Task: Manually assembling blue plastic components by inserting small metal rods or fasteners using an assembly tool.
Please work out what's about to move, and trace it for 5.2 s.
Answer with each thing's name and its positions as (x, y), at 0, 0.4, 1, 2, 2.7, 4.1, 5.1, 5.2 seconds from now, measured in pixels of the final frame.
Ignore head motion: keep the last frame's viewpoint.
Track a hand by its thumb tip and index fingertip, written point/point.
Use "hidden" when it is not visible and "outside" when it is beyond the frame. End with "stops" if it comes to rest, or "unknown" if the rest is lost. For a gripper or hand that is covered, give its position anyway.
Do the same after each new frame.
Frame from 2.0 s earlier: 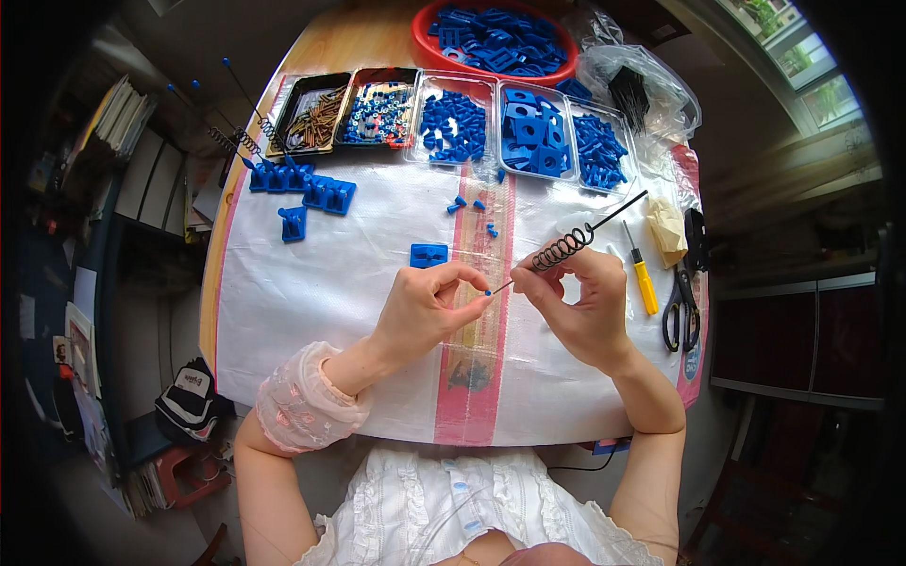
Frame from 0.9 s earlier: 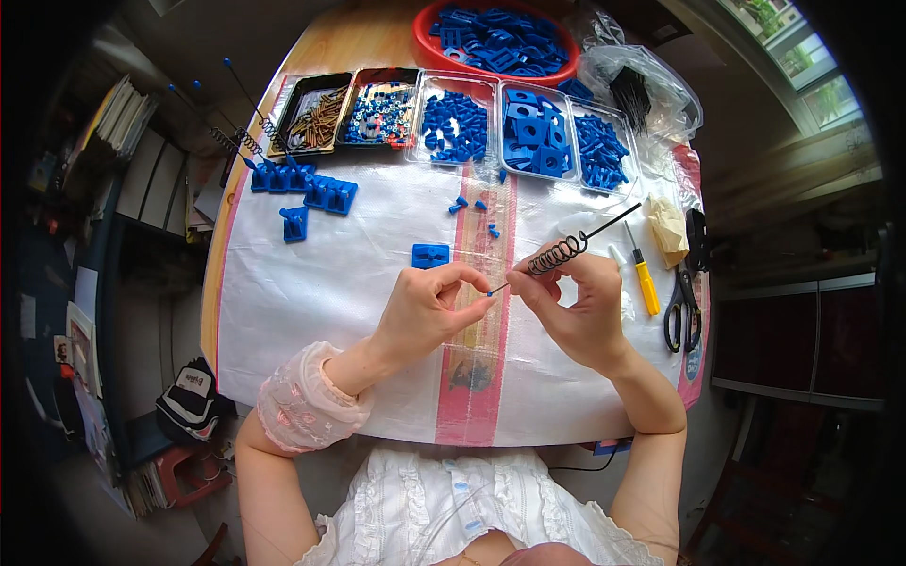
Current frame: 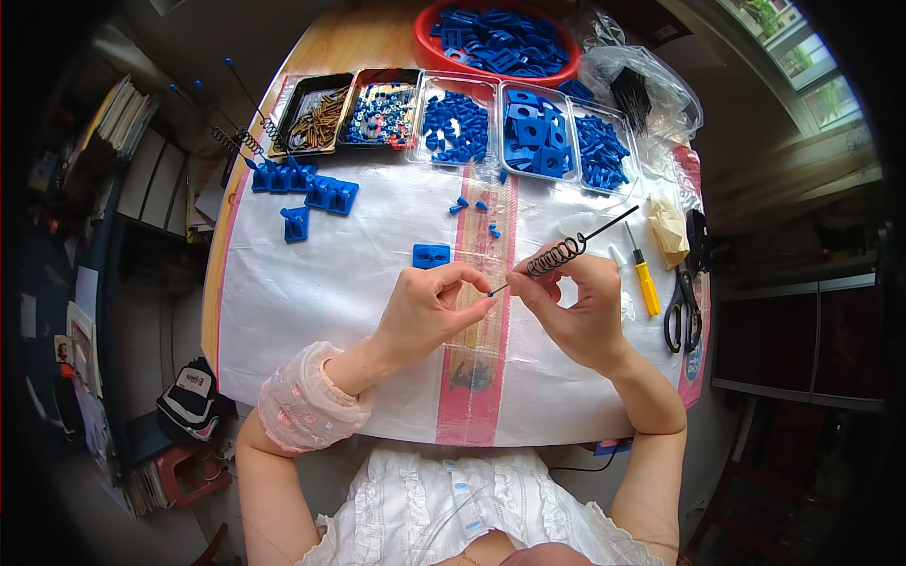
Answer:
black coiled metal antenna rod: (556, 256) (564, 254) (556, 257) (555, 258) (553, 255) (550, 230) (529, 259) (528, 257)
small blue plastic tip cap: (490, 294) (490, 294) (489, 294) (490, 294) (489, 294) (507, 279) (509, 297) (510, 295)
right hand: (512, 279)/(523, 279) (516, 277)/(527, 276) (513, 280)/(521, 280) (514, 281)/(520, 278) (513, 280)/(520, 277) (520, 260)/(529, 256) (510, 283)/(517, 272) (511, 283)/(518, 273)

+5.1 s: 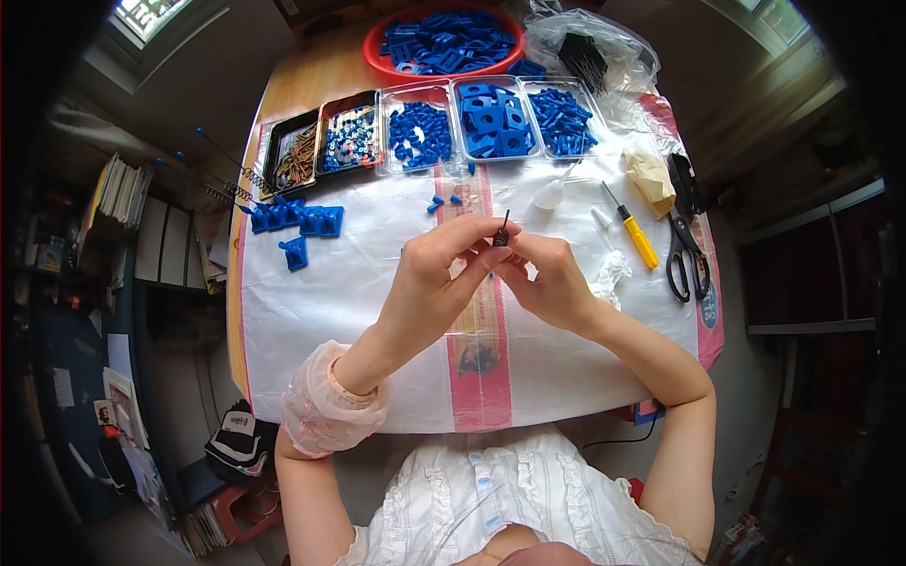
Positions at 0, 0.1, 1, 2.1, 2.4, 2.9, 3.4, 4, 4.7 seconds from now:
crumpled white tissue: (609, 279) (609, 279) (579, 289) (551, 260) (529, 279) (538, 269) (548, 258) (531, 288) (540, 304)
right hand: (493, 264)/(497, 253) (493, 265)/(497, 254) (552, 304)/(558, 299) (506, 283)/(508, 275) (509, 275)/(512, 268) (510, 263)/(508, 253) (504, 277)/(496, 267) (518, 284)/(517, 279) (526, 273)/(525, 269)

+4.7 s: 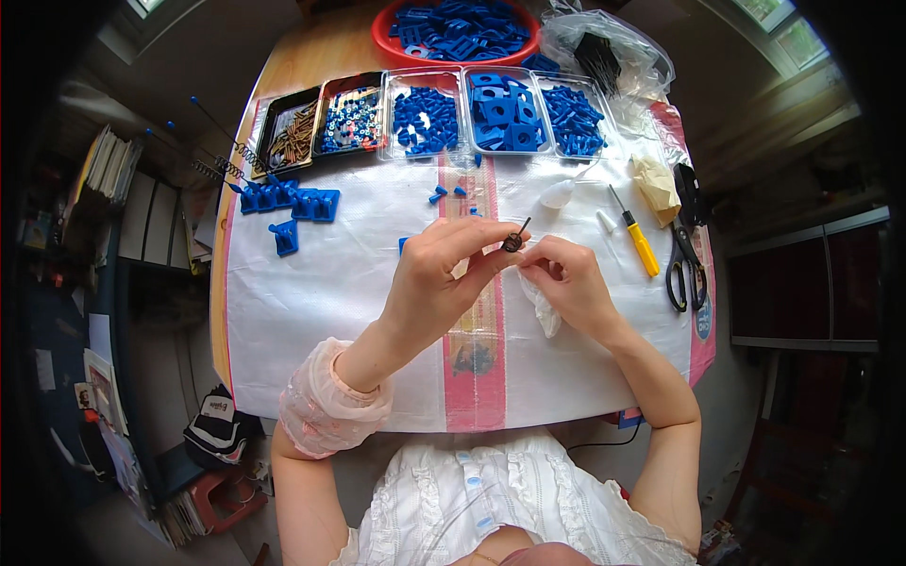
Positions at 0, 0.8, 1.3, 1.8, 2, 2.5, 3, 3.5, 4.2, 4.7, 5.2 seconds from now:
crumpled white tissue: (542, 306) (533, 312) (527, 320) (522, 326) (521, 326) (524, 309) (525, 318) (537, 312) (579, 301) (594, 257) (600, 275)
right hand: (527, 272)/(526, 268) (517, 275)/(515, 269) (507, 283)/(507, 276) (508, 292)/(506, 284) (509, 290)/(510, 285) (509, 270)/(510, 262) (505, 274)/(504, 267) (526, 272)/(527, 267) (581, 282)/(596, 274) (584, 260)/(587, 250) (503, 267)/(501, 254)

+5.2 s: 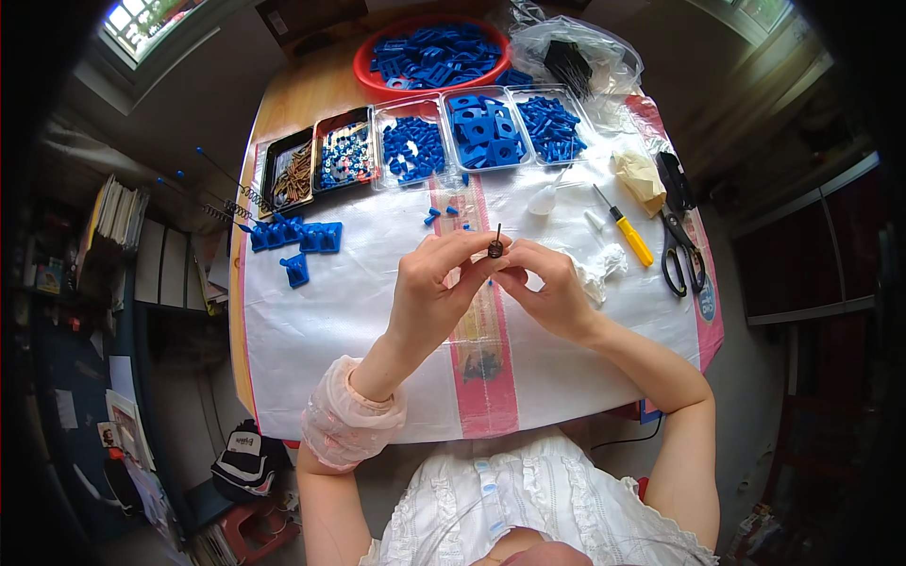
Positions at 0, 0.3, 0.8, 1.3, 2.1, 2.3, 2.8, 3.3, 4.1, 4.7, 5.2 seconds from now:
left hand: (493, 260)/(501, 244) (498, 262)/(501, 234) (496, 329)/(470, 346) (495, 323)/(460, 341) (487, 316)/(462, 326) (492, 325)/(493, 318) (562, 357)/(568, 351) (574, 364)/(571, 353) (578, 365)/(572, 348) (576, 395)/(562, 387) (471, 306)/(448, 331)

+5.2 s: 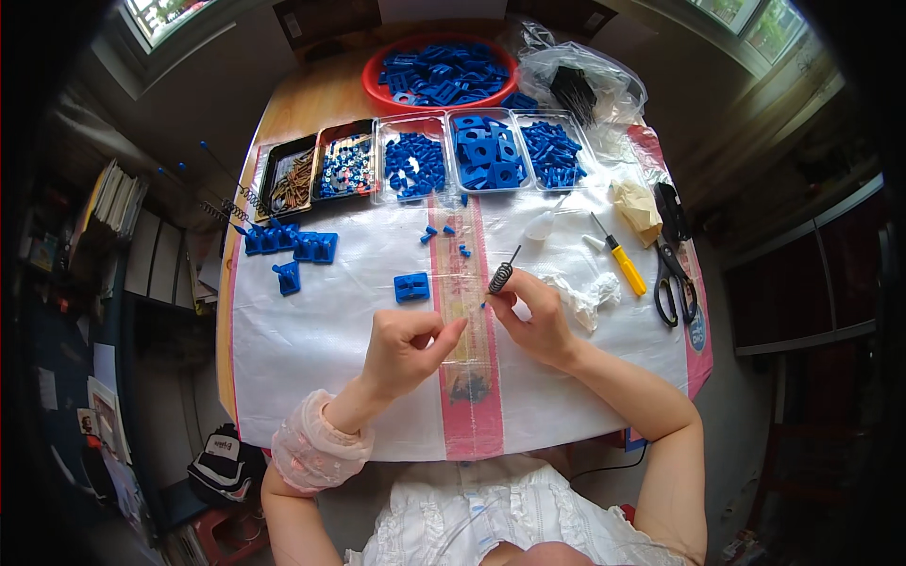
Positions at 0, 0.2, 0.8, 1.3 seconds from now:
left hand: (463, 328)/(438, 351) (456, 314)/(429, 331) (459, 318)/(425, 330) (458, 318)/(411, 336)

